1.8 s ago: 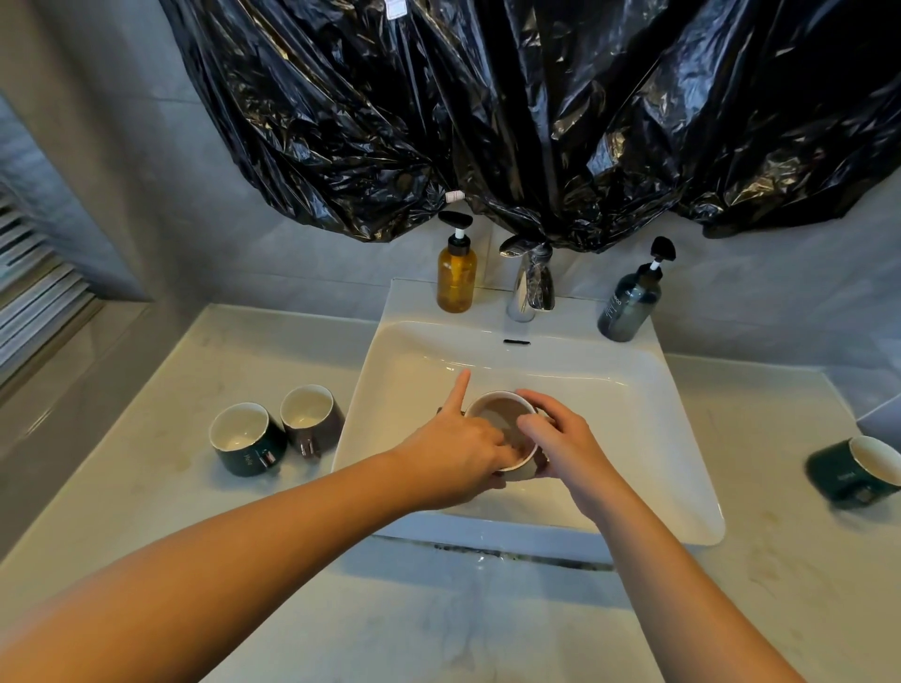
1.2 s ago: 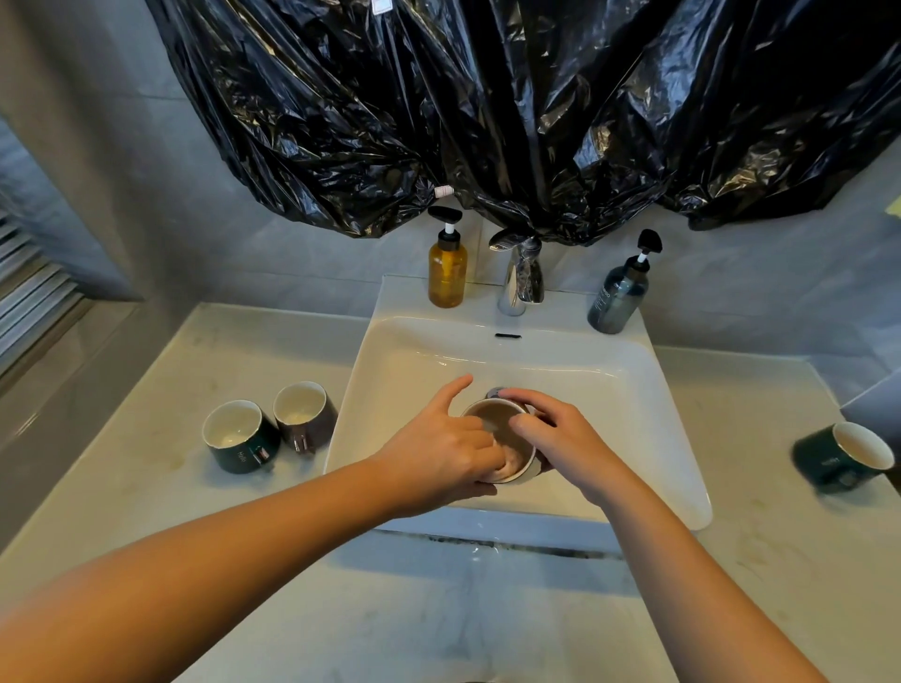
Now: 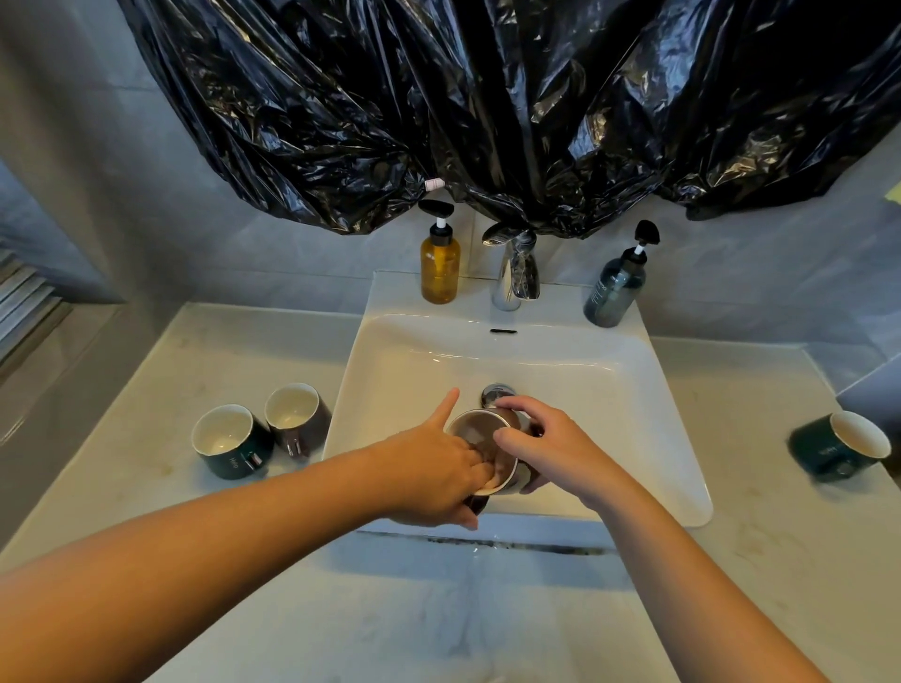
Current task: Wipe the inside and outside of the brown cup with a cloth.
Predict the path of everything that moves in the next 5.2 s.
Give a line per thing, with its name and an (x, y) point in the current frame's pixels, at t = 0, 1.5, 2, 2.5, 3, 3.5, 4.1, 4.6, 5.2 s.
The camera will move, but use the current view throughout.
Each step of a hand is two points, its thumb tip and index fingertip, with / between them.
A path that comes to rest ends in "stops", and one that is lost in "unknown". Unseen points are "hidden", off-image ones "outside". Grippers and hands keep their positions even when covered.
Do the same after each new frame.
brown mug with white interior: (490, 452) (482, 459) (481, 449) (512, 465) (516, 440) (519, 448) (506, 423) (500, 413) (476, 410)
small pink cloth: (489, 469) (481, 409) (464, 398) (504, 436) (485, 465) (500, 423) (446, 418) (453, 396) (448, 391)
left hand: (483, 513)/(500, 461) (484, 390)/(472, 431) (467, 409)/(465, 397) (497, 465)/(515, 427) (464, 475)/(480, 466) (493, 453)/(502, 409) (433, 437)/(445, 408) (465, 414)/(473, 399) (460, 379)/(477, 394)
right hand: (493, 431)/(488, 400) (518, 427)/(505, 451) (507, 411)/(496, 438) (525, 410)/(509, 438) (550, 409)/(537, 432) (538, 413)/(523, 436) (560, 407)/(543, 425) (547, 411)/(528, 431) (529, 426)/(513, 443)

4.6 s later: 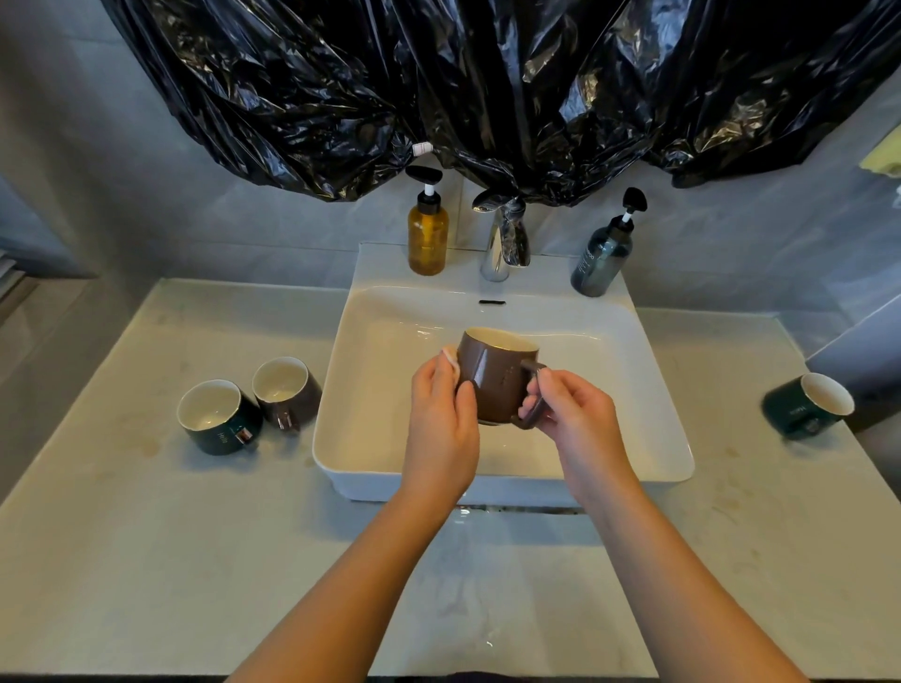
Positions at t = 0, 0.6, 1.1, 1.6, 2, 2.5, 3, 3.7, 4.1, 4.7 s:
brown mug with white interior: (496, 376) (473, 374) (488, 382) (487, 377) (488, 386) (476, 402) (482, 413) (466, 389) (475, 376) (479, 393)
small pink cloth: (449, 360) (444, 356) (439, 352) (446, 348) (448, 345) (450, 358) (474, 366) (424, 357) (429, 355) (454, 347)
left hand: (462, 378)/(468, 364) (456, 343)/(472, 360) (487, 386)/(457, 346) (455, 385)/(443, 337) (460, 383)/(458, 334) (446, 383)/(458, 352) (467, 383)/(479, 358) (442, 366)/(447, 356) (450, 366)/(447, 345) (465, 381)/(465, 338)
right hand: (542, 372)/(524, 391) (525, 387)/(509, 404) (512, 390)/(484, 382) (492, 389)/(487, 361) (497, 401)/(499, 355) (486, 417)/(492, 359) (494, 421)/(503, 360) (490, 384)/(504, 340) (486, 394)/(486, 363) (498, 411)/(489, 376)

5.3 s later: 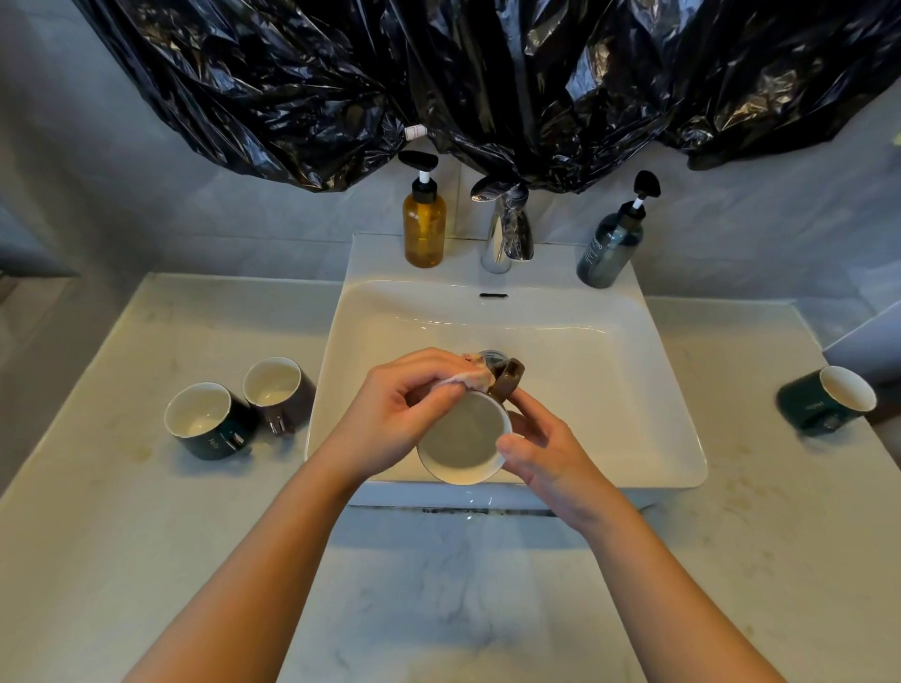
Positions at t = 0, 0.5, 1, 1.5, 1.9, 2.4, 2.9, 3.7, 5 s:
brown mug with white interior: (466, 430) (474, 424) (469, 422) (467, 416) (472, 424) (468, 440) (480, 425) (509, 395) (466, 393)
small pink cloth: (474, 377) (430, 383) (438, 365) (426, 381) (454, 362) (468, 365) (473, 344) (465, 364) (407, 451)
left hand: (465, 384)/(484, 376) (460, 389)/(457, 372) (444, 388)/(463, 363) (424, 377)/(438, 377) (462, 389)/(464, 376) (462, 329)/(482, 379) (458, 339)/(486, 350) (486, 379)/(496, 352) (419, 349)/(455, 408)
right hand: (488, 443)/(481, 387) (499, 422)/(486, 381) (487, 436)/(487, 382) (491, 431)/(502, 375) (468, 444)/(494, 372) (475, 466)/(494, 384) (506, 442)/(508, 380) (533, 402)/(508, 395) (517, 369)/(511, 392)

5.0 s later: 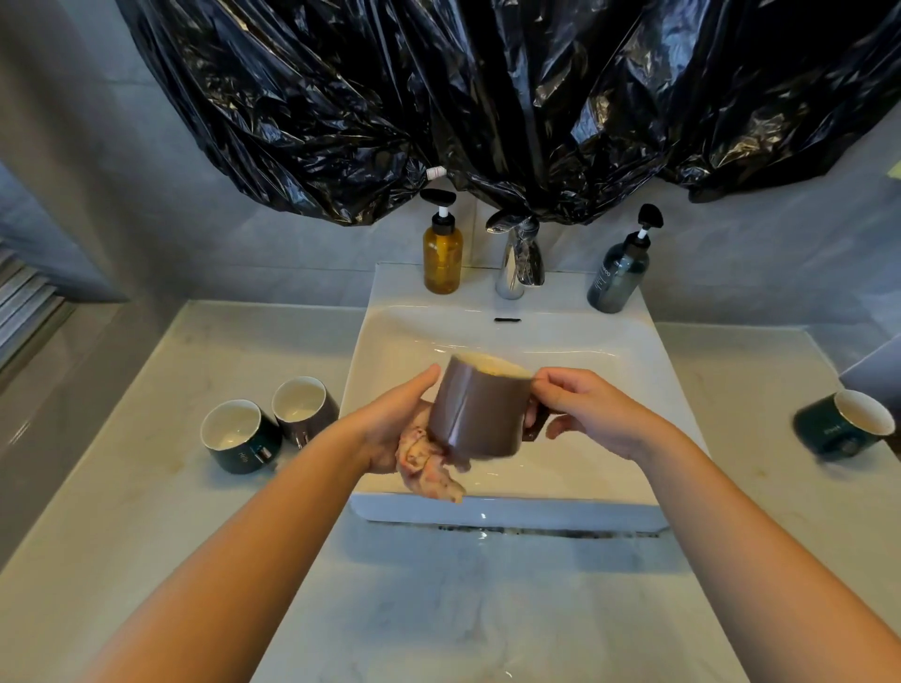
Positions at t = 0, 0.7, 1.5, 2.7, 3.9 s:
brown mug with white interior: (481, 407) (509, 347) (491, 363) (504, 357) (461, 331)
small pink cloth: (427, 462) (461, 326) (461, 435) (469, 353) (436, 436)
left hand: (438, 366)/(472, 423) (468, 359)/(473, 308) (437, 345)/(484, 396) (457, 389)/(475, 343) (409, 368)/(423, 373)
right hand: (529, 384)/(524, 406) (522, 381)/(501, 384) (529, 387)/(516, 391) (519, 387)/(501, 394) (492, 362)/(471, 373)

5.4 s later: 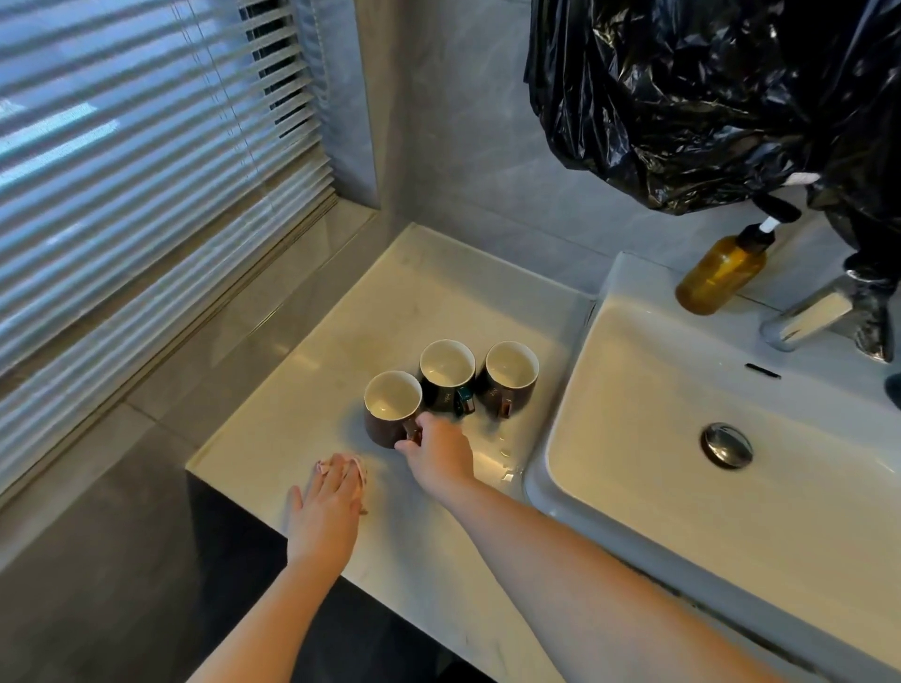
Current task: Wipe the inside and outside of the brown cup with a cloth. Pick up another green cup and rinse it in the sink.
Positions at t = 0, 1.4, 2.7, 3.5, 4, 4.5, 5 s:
brown mug with white interior: (393, 408) (464, 427) stops
dark green mug with white interior: outside outside outside outside outside (840, 463) (825, 442)
left hand: (353, 504)/(349, 461) (695, 516)/(684, 539) (679, 513)/(685, 543) (672, 514)/(682, 545) (701, 517)/(700, 536) (842, 443)/(810, 439) (826, 468)/(815, 378)
right hand: (397, 439)/(412, 435) outside outside outside outside (826, 520)/(831, 504) (829, 495)/(838, 484)

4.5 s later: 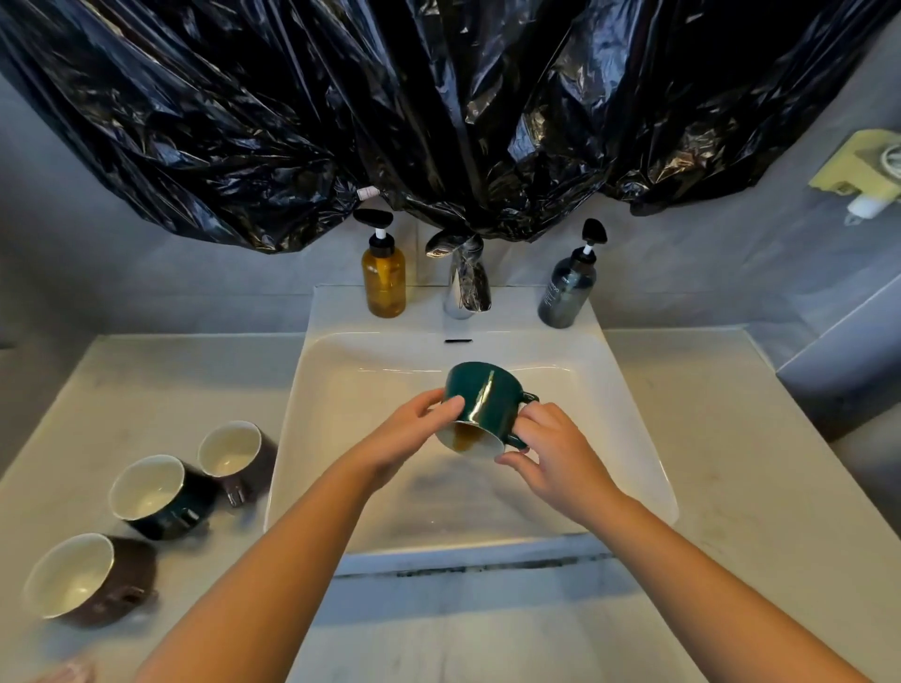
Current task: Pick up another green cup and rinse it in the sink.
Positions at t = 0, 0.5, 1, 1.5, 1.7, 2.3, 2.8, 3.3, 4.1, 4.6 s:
dark green mug with white interior: (480, 406) (467, 394) (485, 390) (479, 366) (478, 359) (475, 372) (475, 370) (481, 373) (473, 383) (473, 376)
chrome faucet lever: (450, 242) (450, 242) (450, 242) (453, 232) (462, 221) (467, 231) stops
left hand: (466, 393)/(466, 393) (467, 417)/(440, 346) (463, 371)/(457, 374) (414, 260)/(442, 246) (415, 234)/(441, 242) (446, 415)/(477, 387) (448, 403)/(464, 394) (447, 414)/(466, 408) (433, 413)/(447, 414) (438, 405)/(452, 409)
right hand: (493, 454)/(498, 437) (497, 430)/(498, 418) (501, 413)/(500, 431) (495, 370)/(495, 396) (488, 366)/(494, 389) (487, 392)/(489, 406) (488, 393)/(487, 403) (493, 381)/(501, 377) (479, 382)/(482, 356) (481, 384)/(486, 358)

